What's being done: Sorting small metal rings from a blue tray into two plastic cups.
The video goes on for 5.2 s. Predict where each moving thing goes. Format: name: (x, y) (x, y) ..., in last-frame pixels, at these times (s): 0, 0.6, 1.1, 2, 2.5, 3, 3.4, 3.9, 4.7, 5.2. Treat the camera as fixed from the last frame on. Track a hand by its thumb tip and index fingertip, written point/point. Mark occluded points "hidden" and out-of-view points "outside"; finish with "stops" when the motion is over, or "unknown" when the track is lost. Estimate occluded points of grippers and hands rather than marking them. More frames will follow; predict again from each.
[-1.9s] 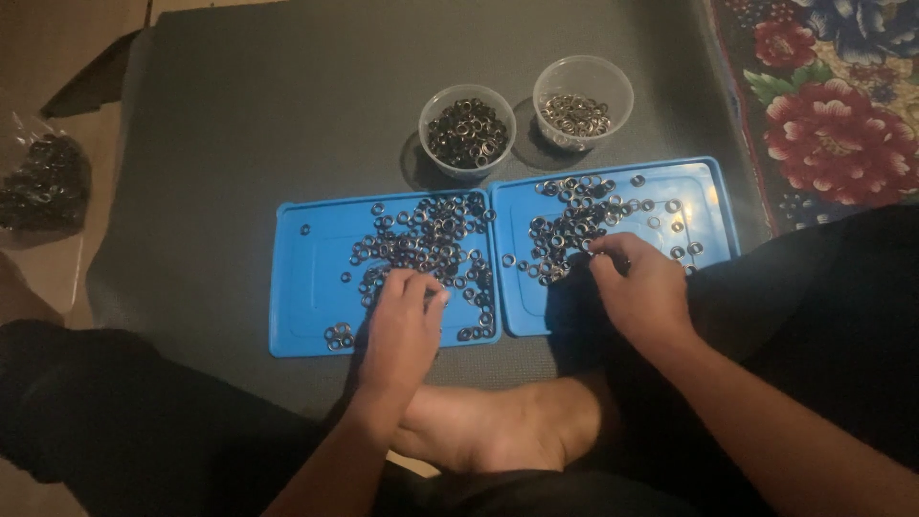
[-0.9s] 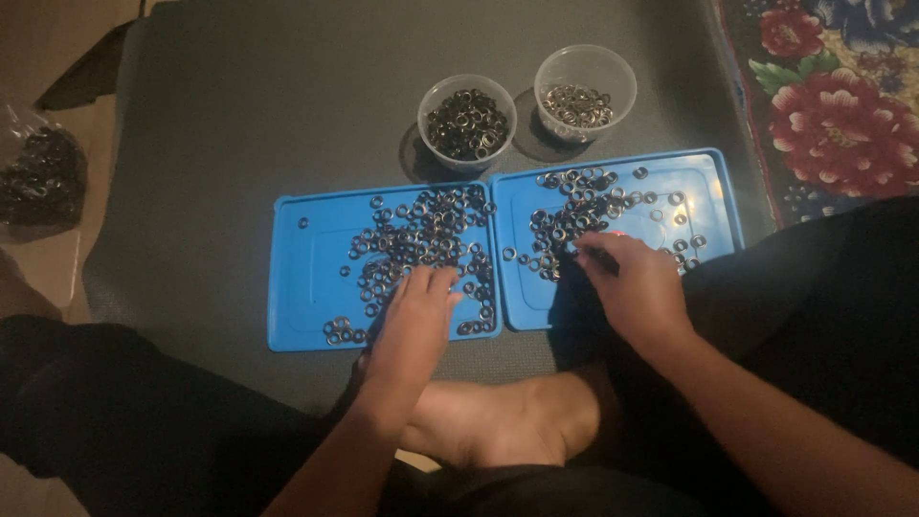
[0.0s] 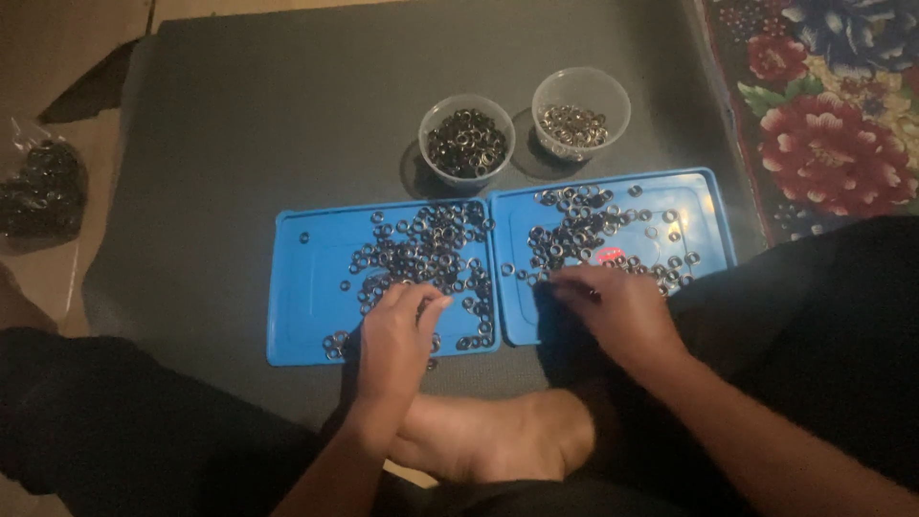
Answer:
small bunch of dark metal rings: (424, 306) (424, 283) (442, 147) hidden hidden hidden hidden hidden hidden hidden
small bunch of dark metal rings: (574, 290) (556, 284) (525, 246) (466, 173) (461, 152) hidden hidden hidden hidden hidden
left hand: (449, 302)/(439, 301) (463, 266)/(450, 282) (472, 142)/(457, 153) (444, 295)/(436, 267) (430, 287)/(434, 269) (515, 355)/(506, 327) (507, 354)/(511, 342) (503, 351)/(511, 339) (465, 318)/(446, 277) (462, 317)/(450, 272)
right hand: (571, 293)/(559, 278) (567, 295)/(550, 290) (559, 302)/(548, 288) (467, 186)/(462, 173) (474, 165)/(458, 149) (585, 337)/(560, 317) (604, 337)/(581, 325) (607, 344)/(587, 317) (596, 293)/(604, 260) (607, 266)/(605, 249)

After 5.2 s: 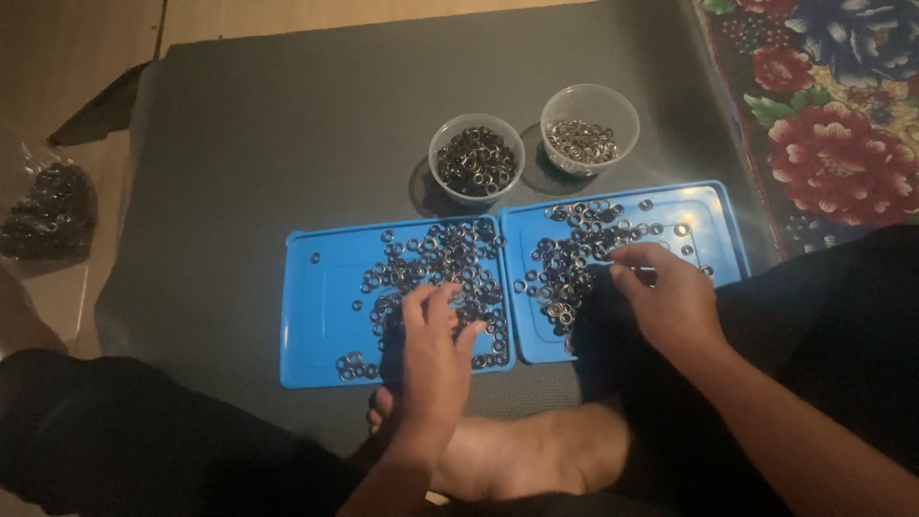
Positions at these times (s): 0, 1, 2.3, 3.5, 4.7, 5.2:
handful of dark metal rings: hidden (480, 340) (482, 317) (476, 337) (468, 328) (464, 330)
handful of dark metal rings: hidden hidden (605, 305) (583, 309) (598, 289) (591, 284)
left hand: (476, 334)/(463, 290) (500, 349)/(487, 337) (473, 327)/(485, 303) (486, 343)/(482, 336) (474, 328)/(476, 312) (494, 330)/(476, 322)
right hand: (619, 279)/(616, 263) (576, 320)/(582, 311) (586, 307)/(571, 286) (562, 325)/(571, 307) (602, 281)/(604, 285) (585, 287)/(578, 276)

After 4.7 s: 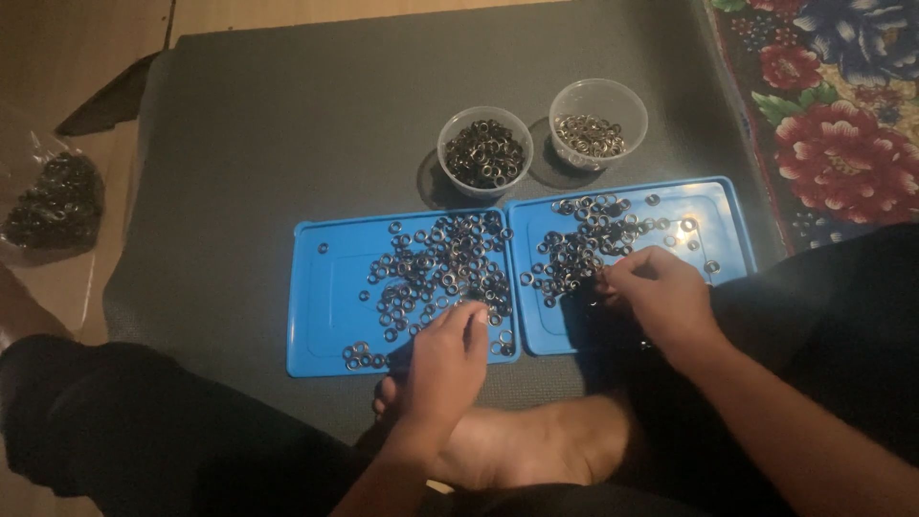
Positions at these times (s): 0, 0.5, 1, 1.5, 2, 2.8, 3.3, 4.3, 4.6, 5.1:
handful of dark metal rings: (474, 322) (470, 323) (464, 320) (474, 327) (489, 341) (457, 317) (452, 319) (485, 317) (495, 316) hidden
handful of dark metal rings: (606, 284) (598, 279) (569, 296) (597, 302) hidden hidden hidden (633, 269) (634, 271) (611, 276)
left hand: (481, 321)/(482, 306) (500, 325)/(483, 316) (484, 316)/(480, 316) (487, 322)/(486, 321) (510, 351)/(501, 336) (470, 310)/(463, 307) (463, 312)/(465, 312) (467, 309)/(468, 315) (517, 324)/(502, 311) (553, 310)/(541, 300)
right hand: (610, 277)/(612, 281) (593, 282)/(585, 271) (566, 301)/(557, 290) (599, 282)/(593, 278) (553, 332)/(541, 314) (573, 303)/(570, 292) (545, 278)/(554, 275) (627, 249)/(627, 255) (613, 272)/(624, 266) (617, 281)/(617, 282)

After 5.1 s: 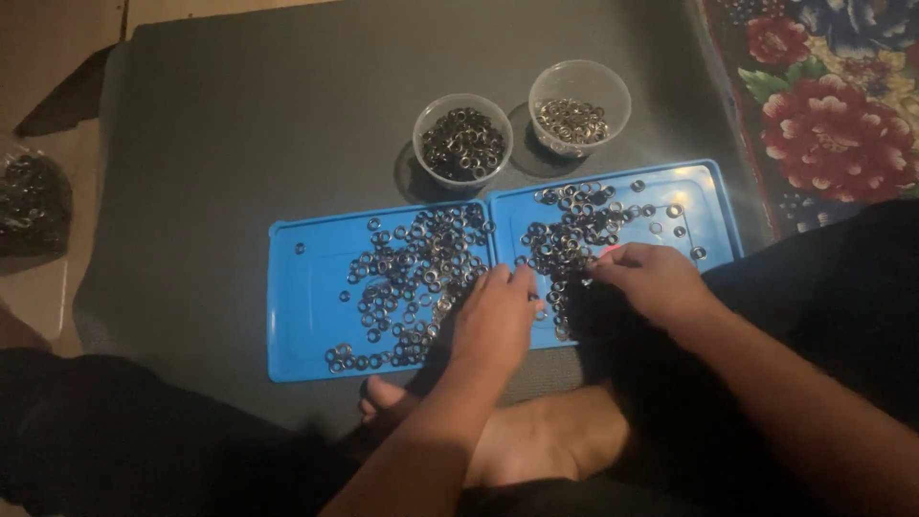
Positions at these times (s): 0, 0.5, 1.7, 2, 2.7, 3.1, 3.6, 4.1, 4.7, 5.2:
handful of dark metal rings: (596, 266) (607, 269) (603, 273) (589, 271) (586, 285) (600, 278) (620, 270) (608, 277) (625, 263) hidden
left hand: (538, 303)/(526, 294) (561, 299)/(547, 289) (547, 285)/(551, 283) (540, 294)/(542, 295) (542, 295)/(531, 292) (527, 299)/(518, 288) (526, 298)/(519, 287) (531, 284)/(523, 286) (548, 292)/(536, 291) (538, 285)/(534, 275)
right hand: (602, 271)/(602, 271) (598, 253)/(592, 255) (606, 270)/(587, 263) (592, 273)/(584, 276) (584, 292)/(586, 282) (566, 316)/(569, 307) (623, 249)/(605, 261) (596, 262)/(596, 267) (628, 237)/(619, 251) (573, 294)/(568, 280)

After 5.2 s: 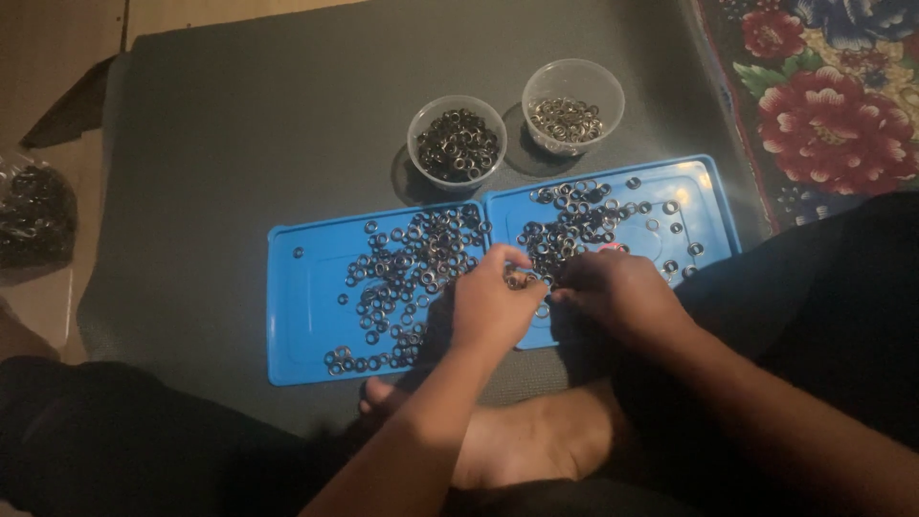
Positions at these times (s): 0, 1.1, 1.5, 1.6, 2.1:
handful of dark metal rings: (517, 277) (525, 279) (526, 287) (532, 284) (546, 280)
handful of dark metal rings: hidden (602, 270) (593, 270) (586, 270) (575, 271)
left hand: (533, 285)/(530, 275) (538, 278)/(536, 282) (544, 284)/(540, 279) (551, 284)/(551, 278) (552, 270)/(543, 270)
right hand: (569, 294)/(564, 280) (592, 253)/(587, 257) (574, 269)/(577, 270) (565, 277)/(568, 268) (579, 270)/(576, 270)

